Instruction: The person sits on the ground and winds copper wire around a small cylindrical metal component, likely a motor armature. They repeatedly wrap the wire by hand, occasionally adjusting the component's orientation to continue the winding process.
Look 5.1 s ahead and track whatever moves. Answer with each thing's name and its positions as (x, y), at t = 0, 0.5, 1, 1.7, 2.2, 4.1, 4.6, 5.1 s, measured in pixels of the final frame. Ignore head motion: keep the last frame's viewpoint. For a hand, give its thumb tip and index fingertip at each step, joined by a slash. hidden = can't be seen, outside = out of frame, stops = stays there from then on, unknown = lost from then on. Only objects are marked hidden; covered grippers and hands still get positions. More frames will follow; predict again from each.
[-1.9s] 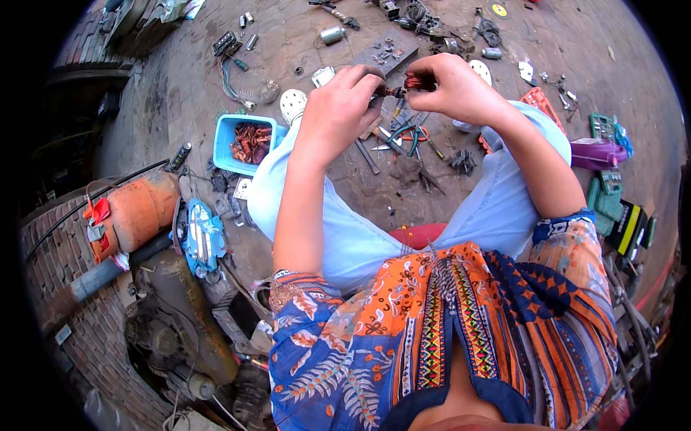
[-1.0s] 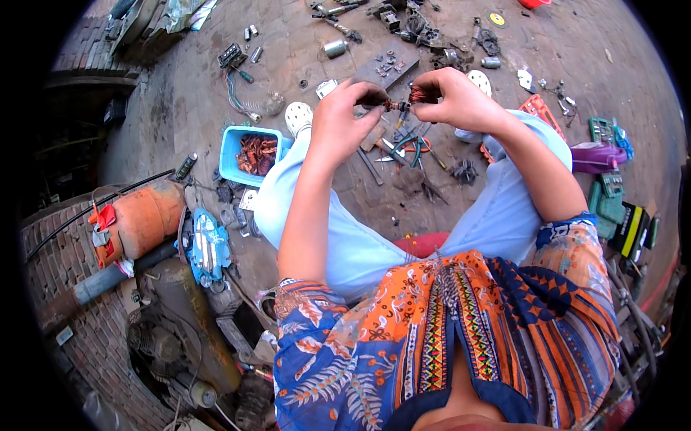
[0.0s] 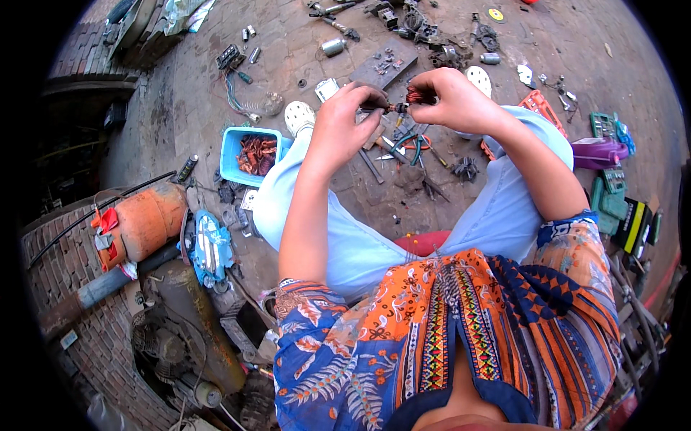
small metal motor armature: (385, 108) (379, 120) (386, 100) (382, 92) (375, 61) (335, 97) (347, 103) (353, 103)
coil of copper wire: (418, 96) (413, 104) (419, 84) (421, 73) (431, 50) (381, 109) (378, 87) (387, 71)
left hand: (377, 113)/(380, 101) (366, 95)/(364, 86) (379, 109)/(379, 97) (367, 90)/(362, 81) (308, 83)/(325, 78) (360, 98)/(355, 93) (372, 102)/(371, 99) (376, 105)/(376, 98)
right hand: (418, 110)/(425, 97) (413, 118)/(418, 106) (416, 98)/(421, 87) (417, 87)/(425, 82) (418, 60)/(421, 65) (385, 121)/(374, 119) (389, 79)/(376, 89) (391, 66)/(376, 74)

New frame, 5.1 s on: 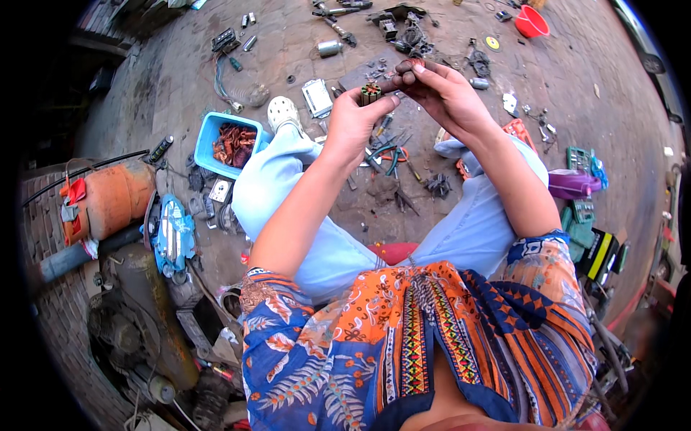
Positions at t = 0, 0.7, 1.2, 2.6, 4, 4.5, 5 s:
small metal motor armature: (370, 94) (366, 89) (366, 90) (355, 84) (388, 102) (392, 112) (371, 81)
coil of copper wire: (415, 69) (404, 99) (394, 96) (415, 61) (444, 40) (399, 64) (402, 85)
left hand: (394, 100)/(393, 93) (378, 97)/(373, 79) (371, 96)/(373, 76) (344, 60)/(354, 57) (402, 107)/(398, 95) (403, 116)/(399, 97) (382, 91)/(381, 73)
right hand: (420, 66)/(402, 69) (411, 85)/(398, 97) (401, 95)/(387, 104) (442, 63)/(413, 57) (466, 37)/(454, 29) (406, 77)/(401, 68) (403, 75)/(397, 89)

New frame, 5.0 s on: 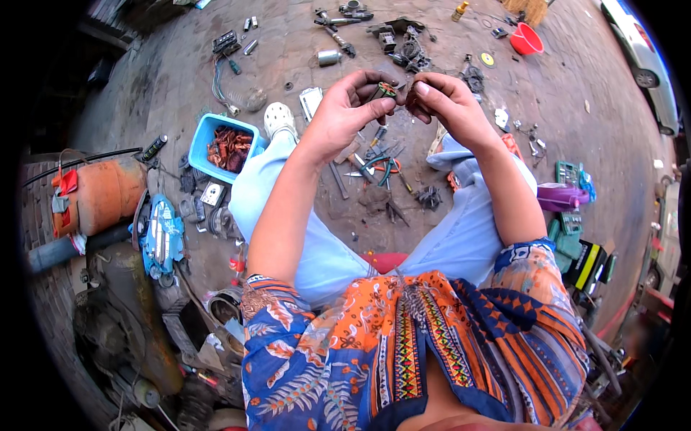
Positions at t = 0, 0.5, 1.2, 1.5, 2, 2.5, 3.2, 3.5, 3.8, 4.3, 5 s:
small metal motor armature: (383, 93) (377, 88) (372, 79) (384, 85) (384, 82) (389, 84) (362, 70) (365, 75) (381, 83) (386, 82) (391, 82)
coil of copper wire: (413, 98) (410, 96) (442, 79) (480, 59) (426, 70) (437, 85) (431, 82) (436, 85) (487, 61) (433, 77) (423, 95)
left hand: (394, 103)/(393, 86) (387, 98)/(373, 75) (361, 61)/(380, 59) (395, 90)/(400, 76) (395, 92)/(390, 71) (398, 97)/(391, 74) (343, 54)/(369, 56) (369, 63)/(377, 61) (398, 89)/(392, 79) (399, 91)/(388, 75) (398, 84)/(397, 78)
right hand: (415, 89)/(408, 102) (412, 85)/(407, 102) (458, 55)/(459, 83) (499, 40)/(494, 55) (421, 89)/(427, 68) (419, 82)/(425, 100) (439, 53)/(444, 82) (443, 52)/(452, 83) (513, 40)/(490, 45) (418, 90)/(430, 81) (408, 89)/(417, 109)

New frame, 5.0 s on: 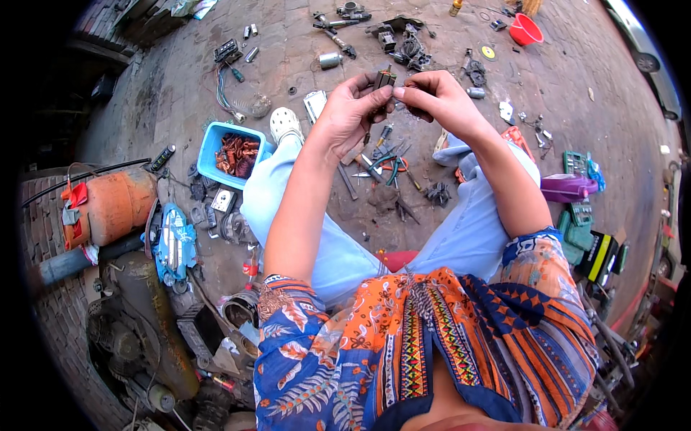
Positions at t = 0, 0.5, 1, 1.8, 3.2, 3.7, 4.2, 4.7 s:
small metal motor armature: (382, 86) (349, 76) (364, 80) (379, 83) (381, 101) (429, 257) (421, 332) (394, 396)
coil of copper wire: (412, 97) (423, 91) (434, 84) (416, 80) (453, 80) (506, 237) (494, 381) (466, 387)
left hand: (388, 88)/(388, 82) (332, 58)/(353, 61) (360, 62)/(371, 60) (386, 91)/(379, 70) (374, 83)/(392, 86) (436, 264)/(436, 247) (441, 337)/(435, 319) (402, 407)/(414, 382)
right hand: (397, 93)/(408, 111) (400, 101)/(405, 108) (448, 52)/(453, 81) (398, 97)/(418, 95) (459, 50)/(469, 83) (527, 217)/(523, 243) (524, 372)/(506, 385) (446, 389)/(458, 390)

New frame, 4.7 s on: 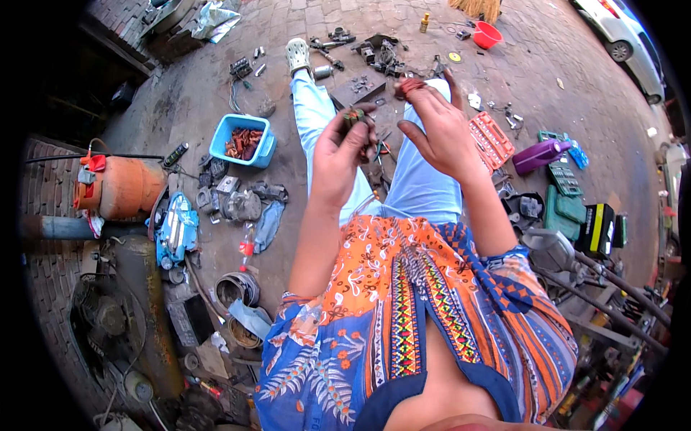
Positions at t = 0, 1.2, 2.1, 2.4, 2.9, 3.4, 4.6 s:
small metal motor armature: (354, 120) (373, 147) (316, 132) (325, 131) (337, 142) (306, 135) (305, 140)
coil of copper wire: (410, 87) (425, 98) (348, 136) (348, 148) (353, 105) (346, 131) (334, 123)
left hand: (362, 125)/(371, 110) (378, 157)/(377, 132) (301, 122)/(320, 117) (321, 126)/(327, 116) (344, 148)/(339, 131) (313, 136)/(308, 126) (307, 138)/(305, 128)
right hand: (404, 121)/(405, 93) (441, 84)/(434, 93) (341, 133)/(352, 145) (345, 137)/(356, 153) (360, 108)/(345, 106) (343, 125)/(351, 135) (338, 135)/(326, 126)

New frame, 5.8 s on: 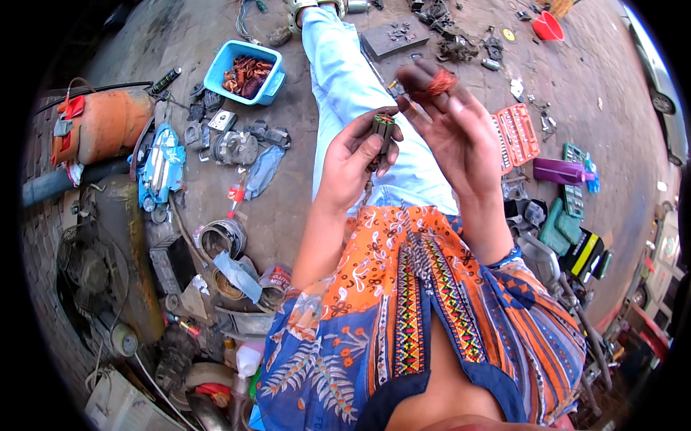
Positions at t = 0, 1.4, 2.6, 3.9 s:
small metal motor armature: (380, 138) (366, 161) (375, 123) (355, 142)
coil of copper wire: (441, 84) hidden (407, 109) (432, 131)
left hand: (379, 137)/(392, 111) (359, 176)/(357, 155) (383, 138)/(379, 106) (344, 125)/(373, 115)
right hand: (453, 97)/(427, 65) (379, 153)/(384, 152) (401, 125)/(416, 110) (440, 117)/(435, 136)

